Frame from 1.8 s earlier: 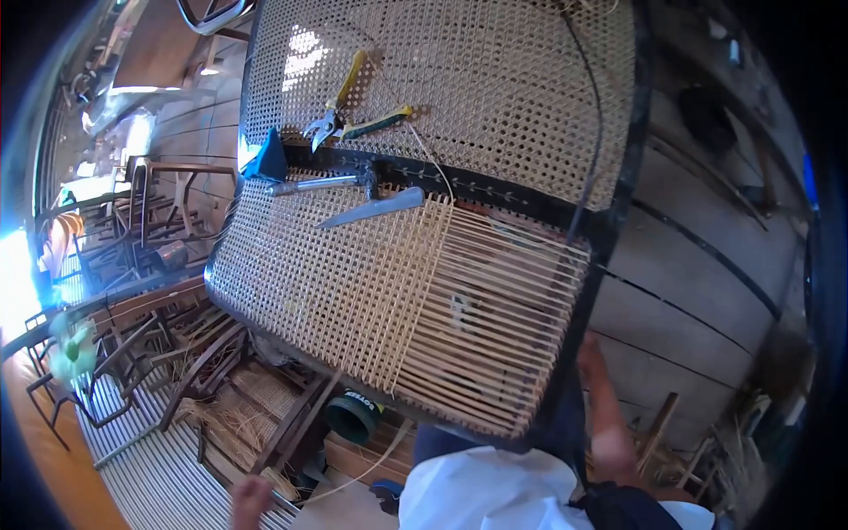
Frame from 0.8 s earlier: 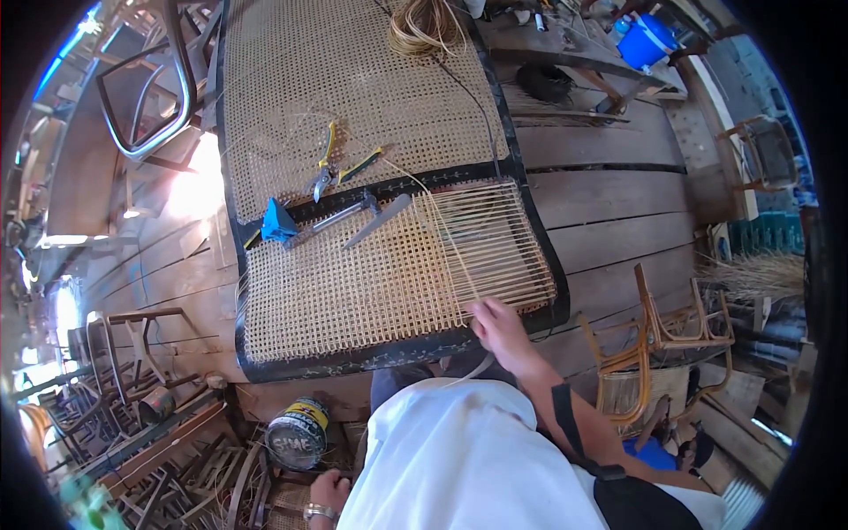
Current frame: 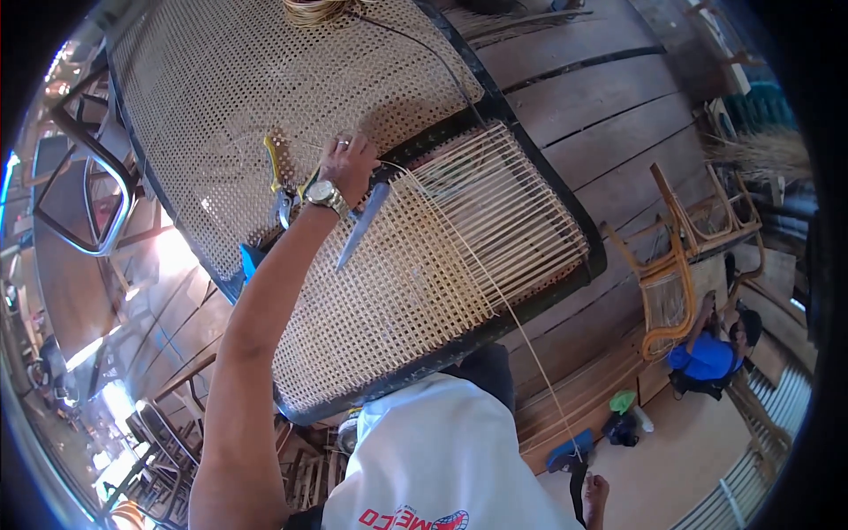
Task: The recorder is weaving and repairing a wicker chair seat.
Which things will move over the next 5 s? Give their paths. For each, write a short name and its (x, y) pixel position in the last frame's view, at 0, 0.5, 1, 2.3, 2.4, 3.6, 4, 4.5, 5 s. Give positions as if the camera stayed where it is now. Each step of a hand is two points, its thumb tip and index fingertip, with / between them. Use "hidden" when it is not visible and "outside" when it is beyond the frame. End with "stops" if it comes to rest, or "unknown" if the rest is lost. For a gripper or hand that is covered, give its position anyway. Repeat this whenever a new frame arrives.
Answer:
long pale rattan strand: (506, 305) (510, 315) (500, 313) (487, 303) (489, 304) (490, 308) (496, 300) (466, 280) (524, 348)
left hand: (377, 163)/(370, 156) (394, 159)/(375, 159) (398, 152)/(381, 148) (417, 217)/(428, 213) (420, 220)/(429, 217) (435, 287)/(447, 287) (439, 262)/(448, 273) (407, 316)/(408, 309) (568, 389)/(563, 365)
right hand: (587, 473)/(585, 485) (595, 466)/(595, 479) (580, 481)/(579, 494) (596, 470)/(594, 480) (596, 471)/(593, 481) (589, 461)/(588, 470) (591, 446)/(589, 454) (569, 388)/(575, 377) (558, 385)/(549, 385)

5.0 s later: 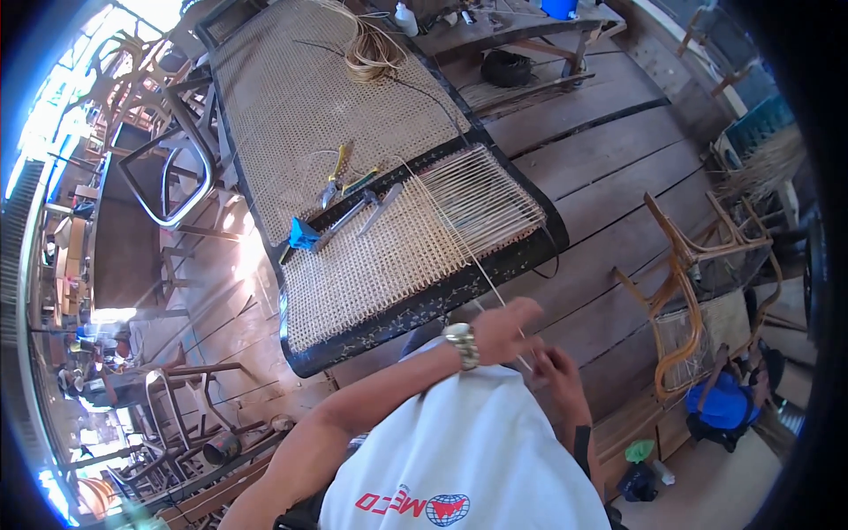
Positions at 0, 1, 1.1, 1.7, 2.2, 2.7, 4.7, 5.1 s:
long pale rattan strand: (501, 302) (472, 323) (478, 377) (471, 348) (467, 337) (463, 341) (482, 338) (482, 339)
left hand: (540, 335)/(535, 314) (515, 382)/(510, 375) (476, 386)/(478, 375) (449, 135)/(459, 118) (456, 128)/(457, 121) (455, 128)/(453, 126) stops
right hand: (540, 354)/(533, 359) (633, 358)/(630, 357) (626, 332)/(631, 326) (494, 211)/(489, 213) (481, 182)/(478, 188) (463, 135)/(463, 140) stops

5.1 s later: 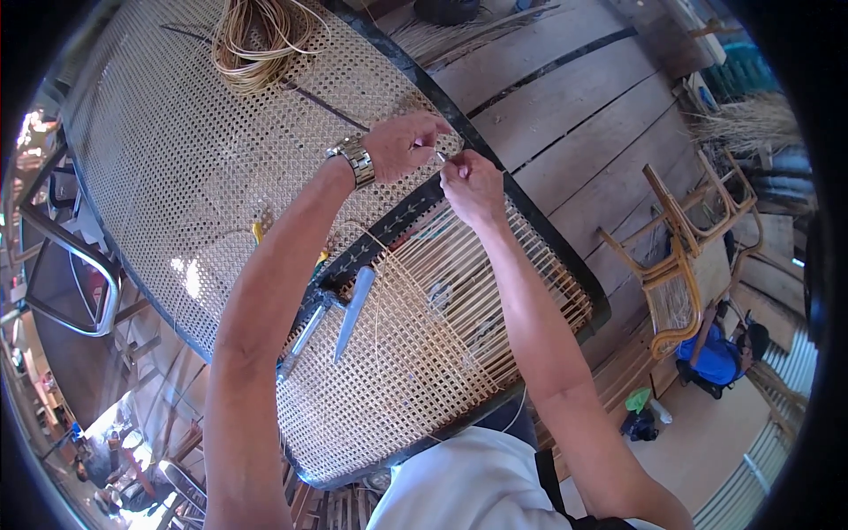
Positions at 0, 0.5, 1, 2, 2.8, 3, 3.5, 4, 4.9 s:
long pale rattan strand: (510, 424) (506, 427) (476, 415) (467, 278) (467, 278) (467, 278) (457, 257) stops
long thin dark weaving rod: (435, 156) (433, 159) (435, 154) (480, 227) (452, 260) (484, 277) (470, 265) (447, 239) (480, 273)
left hand: (433, 150)/(426, 144) (427, 143)/(434, 134) (439, 127)/(442, 112) (390, 179)/(380, 170) (380, 185)/(379, 165) (439, 211)/(448, 184) (549, 377)/(562, 365) (534, 457)/(542, 439) (342, 153)/(325, 130)
right hand: (446, 158)/(449, 161) (441, 167)/(444, 159) (447, 165)/(444, 159) (591, 341)/(593, 351) (565, 374)/(577, 348) (541, 372)/(539, 358) (567, 375)/(559, 371) (569, 354)/(567, 354) (629, 390)/(631, 380)

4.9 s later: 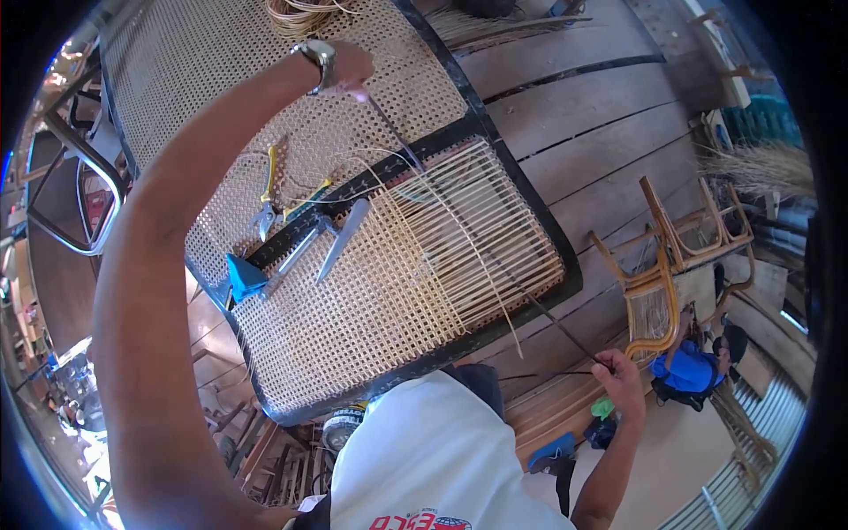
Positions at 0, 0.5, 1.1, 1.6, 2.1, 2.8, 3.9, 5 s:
long pale rattan strand: (444, 207) (444, 207) (444, 207) (450, 213) (439, 201) (474, 286) (444, 241) (453, 256)
long thin dark weaving rod: (464, 223) (467, 222) (438, 139) stops
left hand: (361, 103)/(350, 82) (392, 124)/(373, 115) (378, 21)/(348, 5) (382, 142)/(374, 143) (339, 121)/(318, 118) (383, 182)/(394, 167) (393, 190)/(396, 169) (388, 184)/(388, 169)
right hand: (595, 369)/(597, 360) (623, 392)/(622, 392) (591, 338)/(604, 331) (530, 326)/(526, 330) (512, 330)/(510, 341) (550, 491)/(553, 487) (515, 346)/(519, 340) (517, 347)/(512, 362)

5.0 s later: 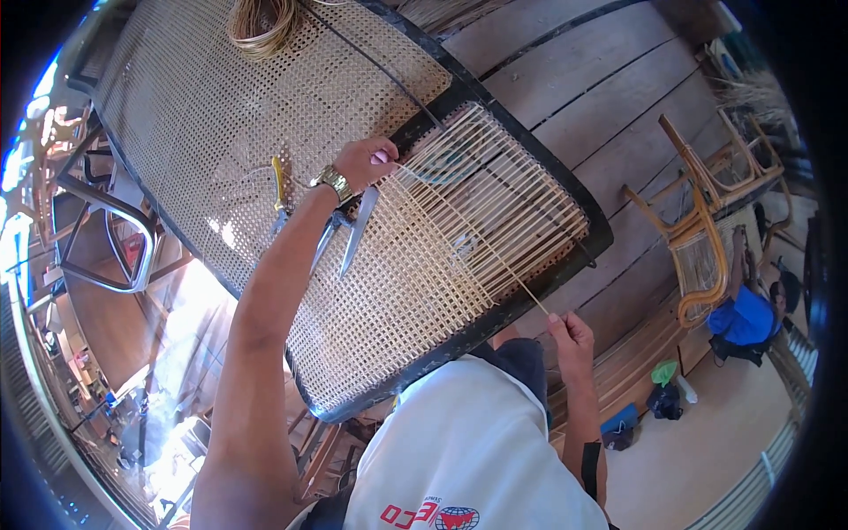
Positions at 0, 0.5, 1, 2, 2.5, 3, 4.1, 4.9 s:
long pale rattan strand: (470, 228) (476, 232) (477, 237) (469, 229) (466, 241) (461, 239) (455, 242) (469, 254)
left hand: (394, 168)/(392, 155) (397, 170)/(402, 150) (403, 170)/(401, 141) (401, 218)/(414, 179) (405, 223)/(419, 189) (418, 243)/(424, 198) (427, 263)/(410, 235) (455, 274)/(456, 234)
right hand: (554, 315)/(551, 331) (559, 317)/(558, 335) (555, 325)/(555, 342) (536, 308)/(543, 331) (530, 318)/(536, 338) (517, 329)/(522, 350) stops

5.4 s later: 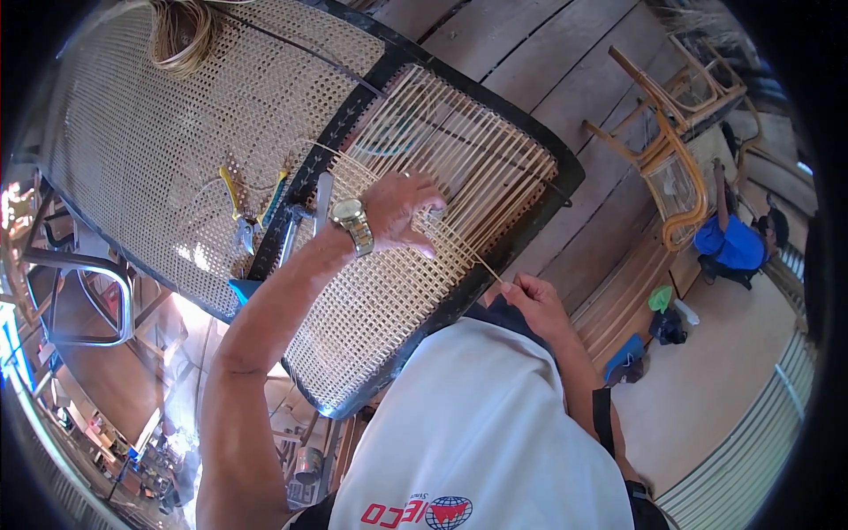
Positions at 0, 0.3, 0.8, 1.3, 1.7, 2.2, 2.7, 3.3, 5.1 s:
long pale rattan strand: (437, 219) (443, 222) (410, 206) (402, 202) (405, 201) (407, 202) (457, 231) (425, 204) (415, 213)
steel knife: (323, 203) (323, 203) (323, 203) (323, 203) (323, 203) (323, 203) (323, 203) (323, 203) (540, 205)
blue plastic wedge tool: (242, 290) (242, 290) (242, 290) (242, 290) (242, 290) (242, 290) (242, 290) (242, 290) (302, 139)
left hand: (428, 253)/(430, 210) (444, 263)/(435, 217) (454, 268)/(451, 226) (452, 277)/(448, 236) (467, 280)/(458, 243) (461, 279)/(454, 250) (453, 351)/(442, 308) (416, 216)/(389, 170) (319, 153)/(310, 137)
right hand: (504, 285)/(515, 303) (504, 283)/(514, 302) (501, 284)/(505, 301) (503, 283)/(504, 298) (500, 285)/(503, 302) (499, 290)/(505, 304) (601, 351)/(602, 352) (497, 272)/(503, 258) (559, 229)/(570, 230)

